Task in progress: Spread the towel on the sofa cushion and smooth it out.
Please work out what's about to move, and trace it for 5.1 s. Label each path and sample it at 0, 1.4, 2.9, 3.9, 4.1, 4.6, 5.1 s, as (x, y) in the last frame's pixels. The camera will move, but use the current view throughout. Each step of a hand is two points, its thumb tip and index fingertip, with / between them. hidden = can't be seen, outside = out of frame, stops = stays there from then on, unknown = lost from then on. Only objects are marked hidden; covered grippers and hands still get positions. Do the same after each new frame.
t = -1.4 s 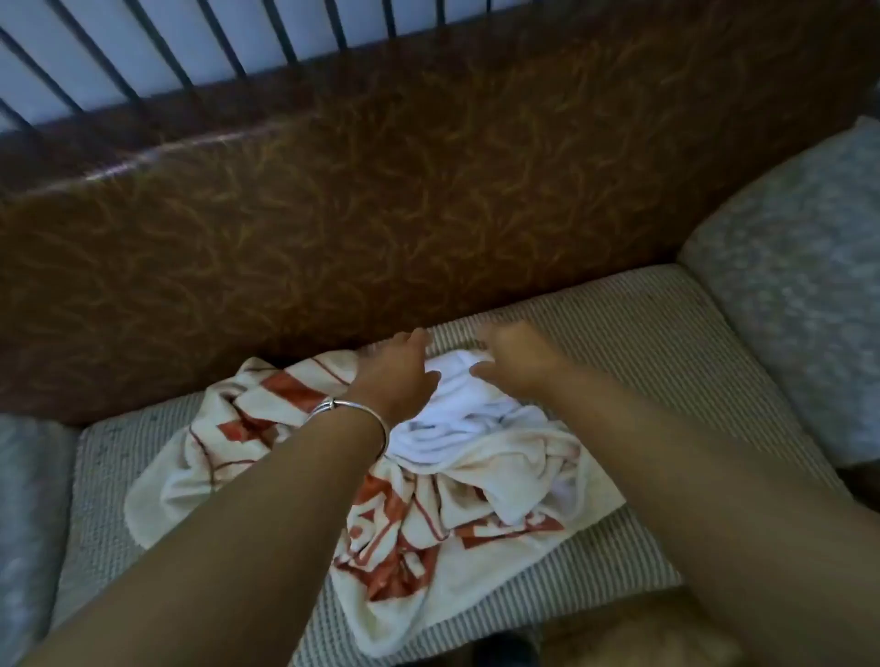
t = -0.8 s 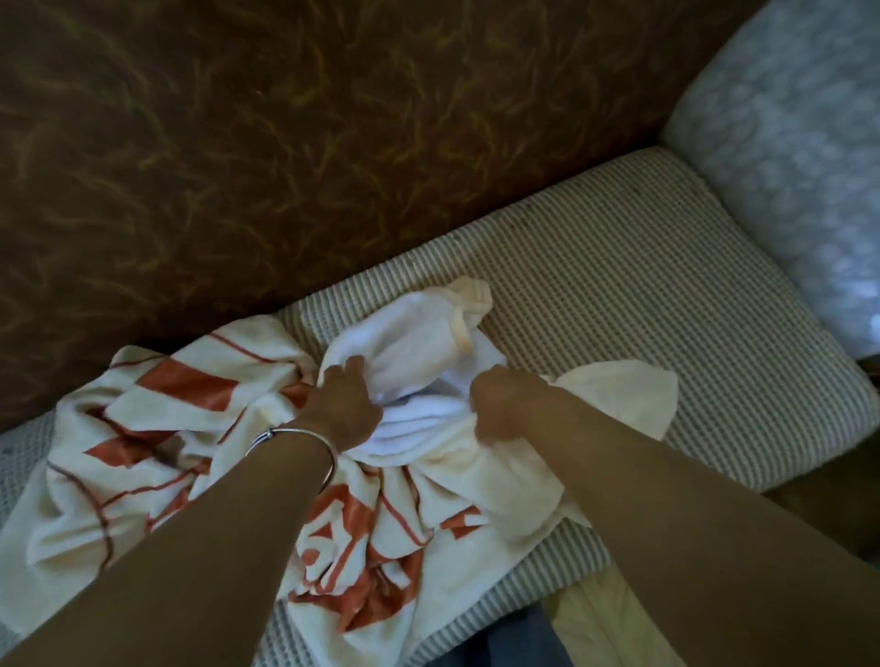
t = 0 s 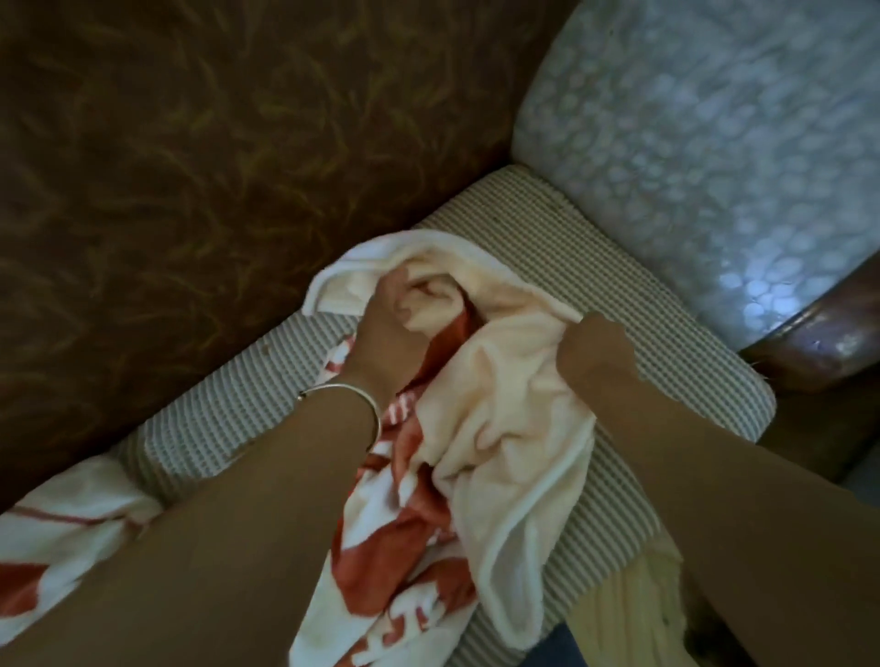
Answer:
cream towel with red print: (419, 468) (527, 357) (608, 392) (573, 345) (522, 358) (475, 398) (502, 336)
left hand: (438, 319)/(408, 266) (591, 244)/(577, 251) (620, 275)/(614, 264) (581, 242)/(593, 217) (465, 293)/(441, 248) (387, 340)/(375, 315) (472, 209)/(450, 196)
right hand: (572, 328)/(597, 317) (599, 436)/(587, 423) (778, 364)/(759, 363) (601, 250)/(602, 233) (598, 258)/(596, 253) (541, 290)/(536, 283) (562, 207)/(567, 199)

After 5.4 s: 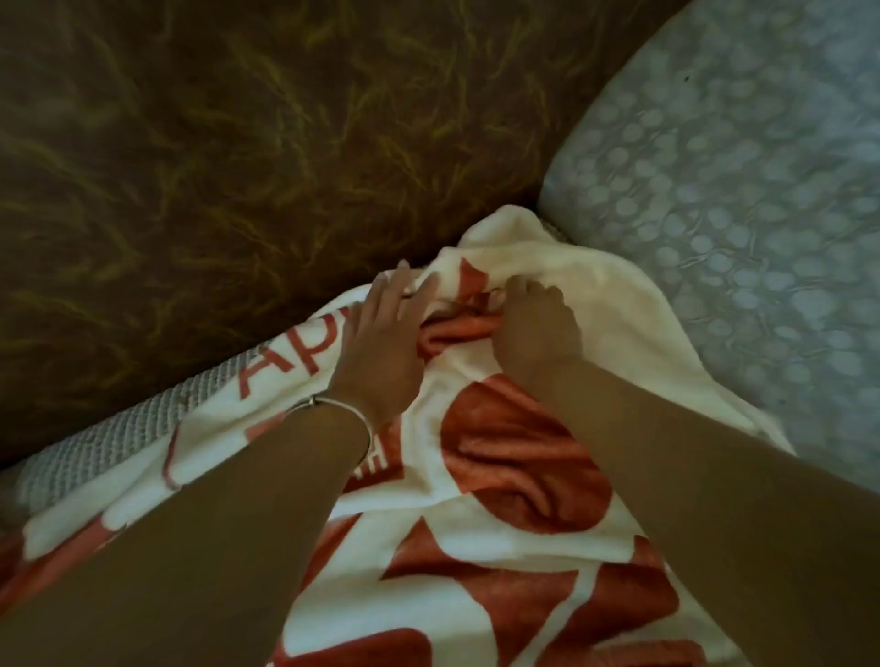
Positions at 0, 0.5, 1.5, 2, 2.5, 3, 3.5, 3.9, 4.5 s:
cream towel with red print: (440, 474) (150, 653) outside outside outside outside outside outside outside
left hand: (414, 343)/(430, 265) (117, 538)/(91, 458) outside outside outside outside outside outside outside
right hand: (514, 313)/(520, 278) (146, 480)/(152, 453) unknown

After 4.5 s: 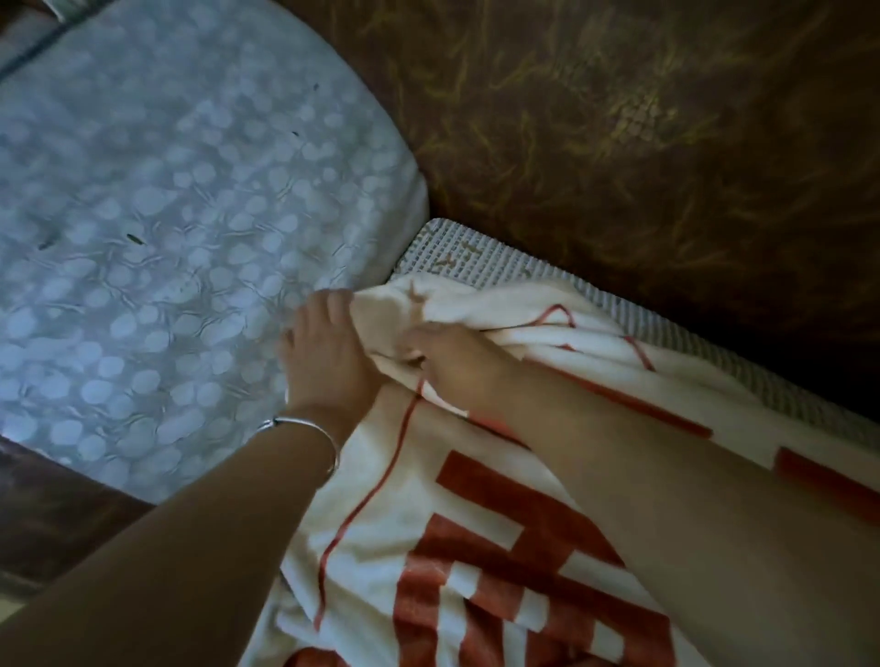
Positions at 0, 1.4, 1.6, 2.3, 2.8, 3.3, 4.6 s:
cream towel with red print: (502, 488) (819, 612) outside outside outside outside outside
left hand: (362, 340)/(347, 298) (829, 487)/(838, 443) outside outside outside outside outside
right hand: (413, 362)/(396, 342) outside outside outside outside outside outside

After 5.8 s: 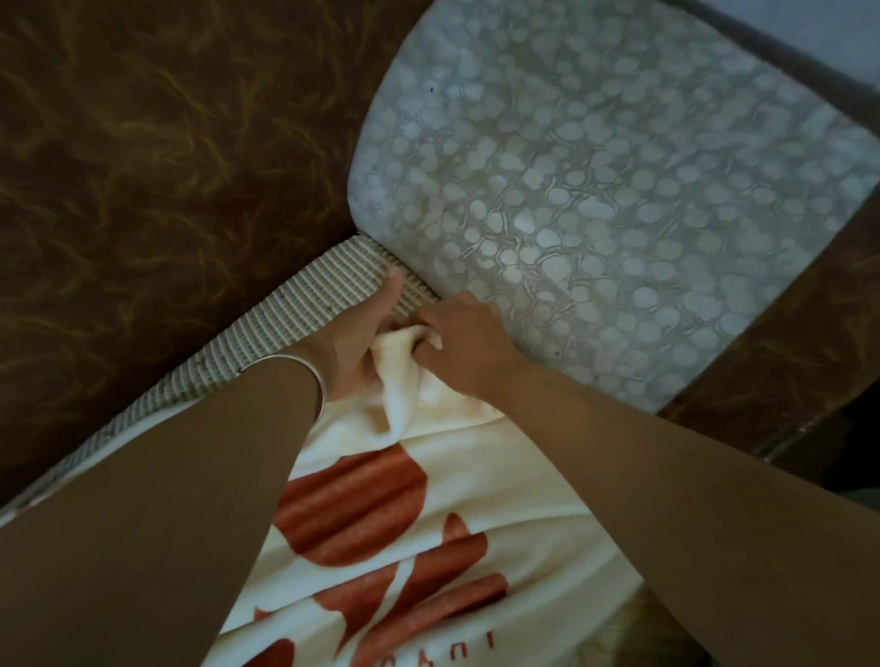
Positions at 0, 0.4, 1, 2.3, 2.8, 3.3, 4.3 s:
cream towel with red print: (371, 523) (364, 515) (368, 480) (320, 401) (339, 399) (341, 417) outside
right hand: (411, 335)/(416, 333) (447, 290)/(447, 288) (420, 292)/(429, 286) (358, 235)/(372, 210) (341, 286)/(332, 263) (379, 283)/(370, 250) (84, 503)/(111, 489)

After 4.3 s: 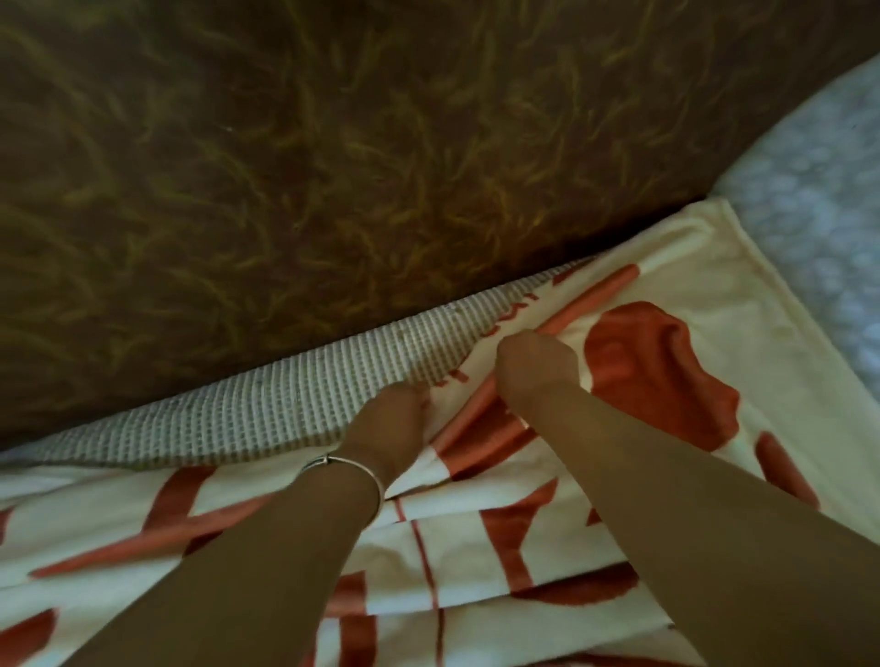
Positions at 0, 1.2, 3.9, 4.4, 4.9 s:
cream towel with red print: (474, 502) (456, 444) outside outside outside
left hand: (430, 408)/(427, 408) (364, 334)/(377, 309) outside outside outside
right hand: (519, 348)/(510, 350) (448, 318)/(450, 299) outside outside outside

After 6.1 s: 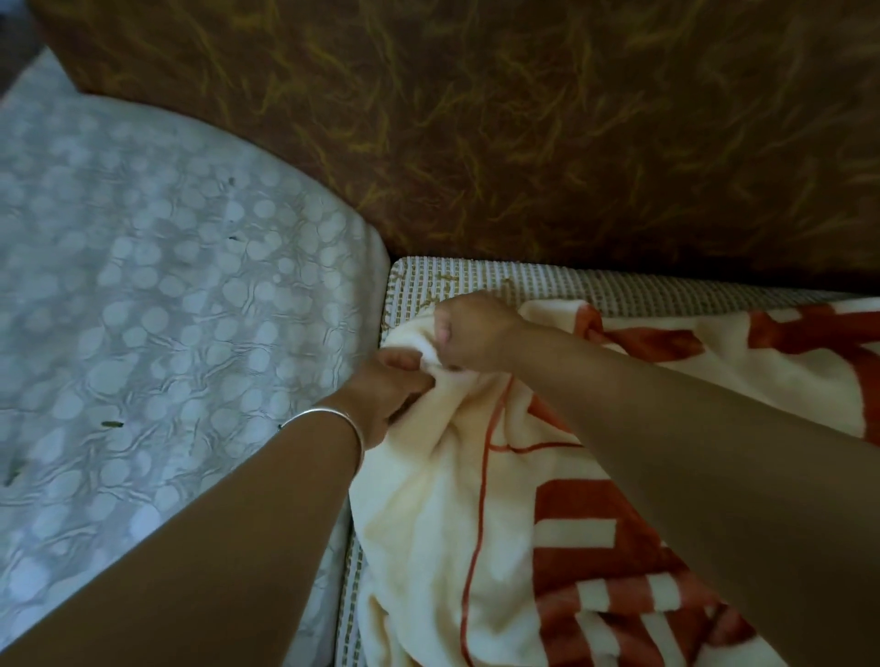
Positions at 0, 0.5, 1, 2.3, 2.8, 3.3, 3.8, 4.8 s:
cream towel with red print: (577, 488) (584, 494) (580, 498) (465, 486) (488, 466) (512, 440) (536, 422) (545, 402)
left hand: (436, 381)/(430, 366) (453, 390)/(453, 399) (404, 349)/(452, 305) (249, 302)/(263, 265) (288, 316)/(269, 307) (251, 328)/(252, 271) (399, 272)/(408, 257) (433, 258)/(430, 246)
right hand: (439, 350)/(437, 334) (455, 346)/(463, 334) (429, 336)/(406, 334) unknown

